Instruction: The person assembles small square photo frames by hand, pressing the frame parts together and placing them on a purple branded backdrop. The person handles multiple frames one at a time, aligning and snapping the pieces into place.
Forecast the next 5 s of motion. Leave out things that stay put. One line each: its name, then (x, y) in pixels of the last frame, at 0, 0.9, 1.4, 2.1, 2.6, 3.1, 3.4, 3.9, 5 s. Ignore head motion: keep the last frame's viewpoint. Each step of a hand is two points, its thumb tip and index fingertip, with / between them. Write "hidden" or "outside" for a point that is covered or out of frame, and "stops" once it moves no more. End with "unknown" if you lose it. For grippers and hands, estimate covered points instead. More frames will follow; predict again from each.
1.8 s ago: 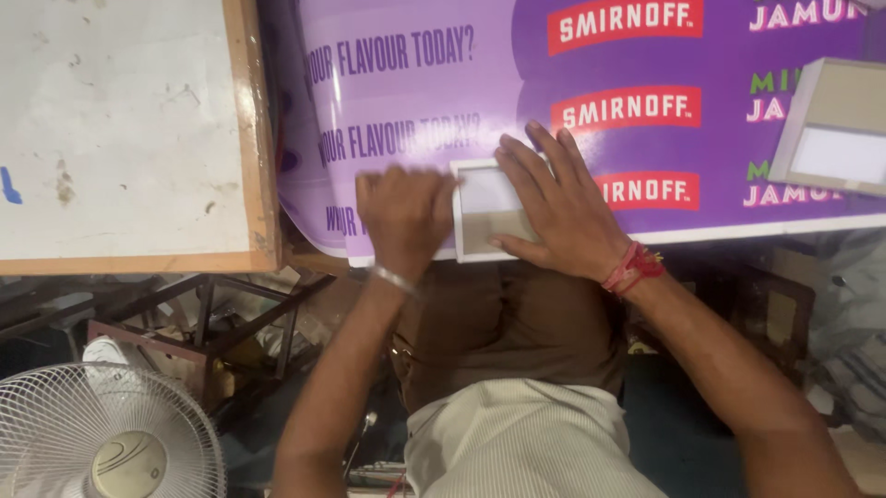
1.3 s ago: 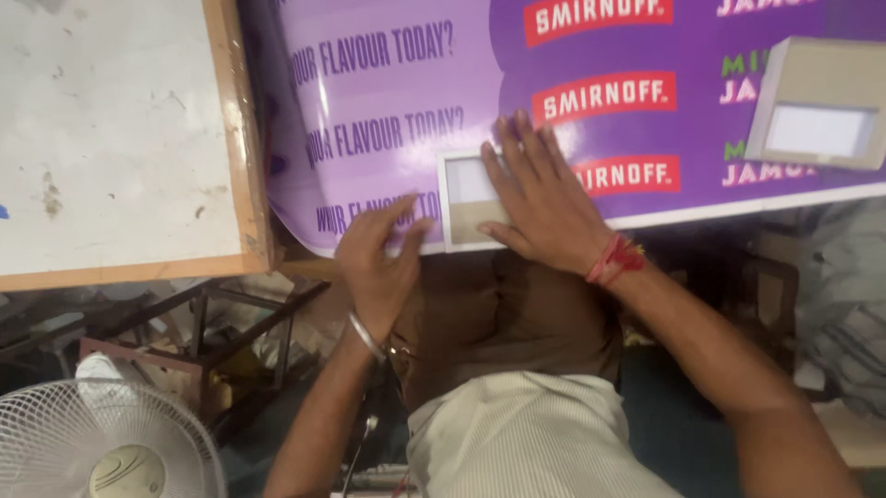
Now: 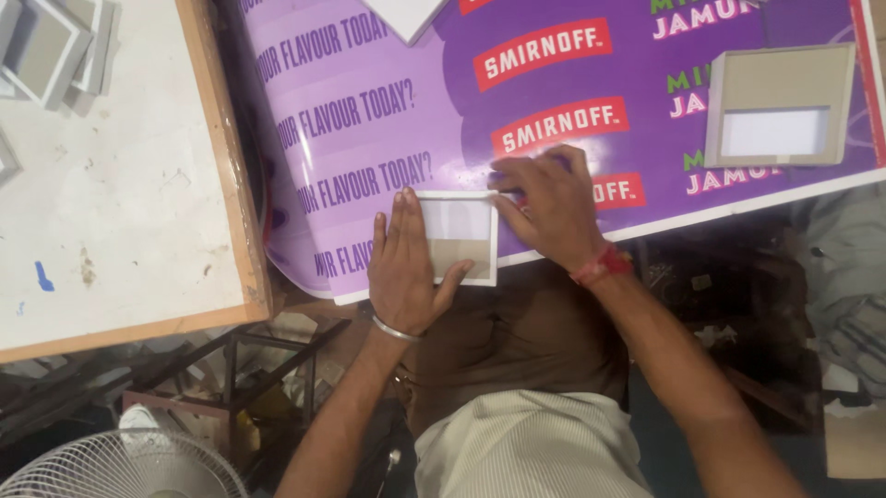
white square photo frame: (446, 238) outside stops
white square photo frame: hidden outside (640, 38) (530, 195) (528, 179) (537, 174) (536, 176) (527, 175) (490, 142)
left hand: (470, 265)/(408, 202) (516, 253)/(521, 177) (494, 225)/(470, 169) (497, 234)/(476, 181) (530, 180)/(508, 108) (539, 192)/(494, 125) (541, 187)/(493, 125) (533, 193)/(531, 126) (517, 206)/(460, 93)
right hand: (488, 203)/(495, 170) (561, 114)/(582, 77) (588, 82)/(597, 58) (529, 206)/(534, 153) (548, 164)/(538, 120) (551, 167)/(527, 135) (546, 176)/(528, 136) (534, 168)/(545, 125) (504, 196)/(480, 88)

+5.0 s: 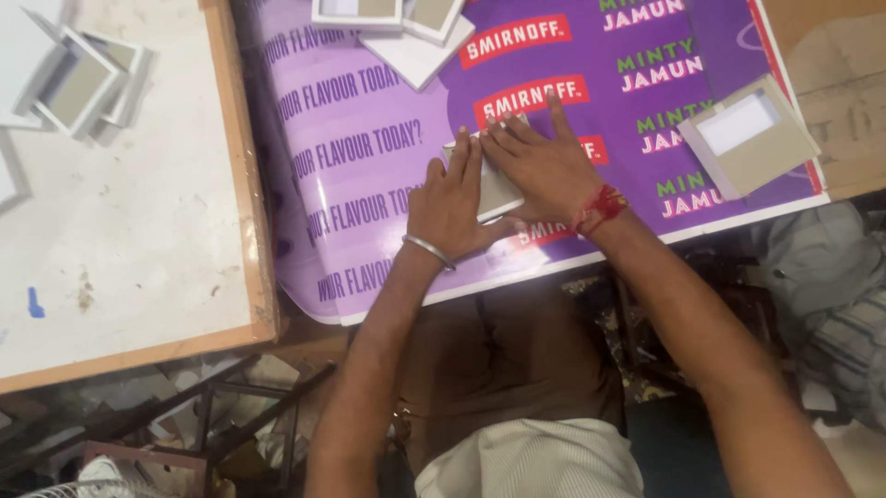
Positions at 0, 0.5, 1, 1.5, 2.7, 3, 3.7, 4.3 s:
white square photo frame: (496, 173) (501, 167) (498, 169) (482, 228) (483, 246) (482, 242) (485, 255) (476, 238)
left hand: (520, 230)/(467, 134) (530, 224)/(463, 144) (524, 226)/(466, 143) (460, 230)/(408, 189) (515, 267)/(464, 207) (462, 287)/(405, 255) (472, 247)/(452, 184) (477, 255)/(427, 214)
right hand: (506, 224)/(483, 131) (513, 223)/(478, 146) (511, 223)/(487, 144) (495, 302)/(484, 225) (520, 281)/(491, 219) (496, 301)/(495, 209) (502, 308)/(484, 221) (496, 295)/(476, 218)

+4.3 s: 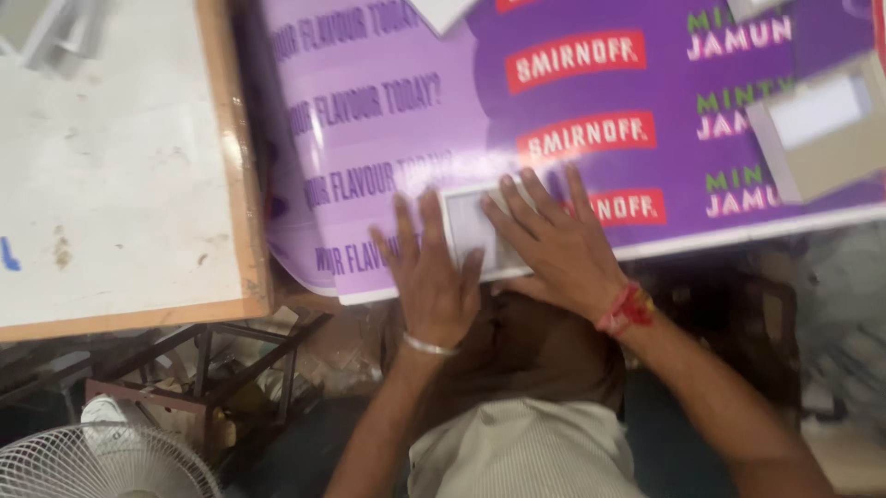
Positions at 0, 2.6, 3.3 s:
white square photo frame: (490, 230) hidden outside
right hand: (503, 285)/(491, 201) outside outside

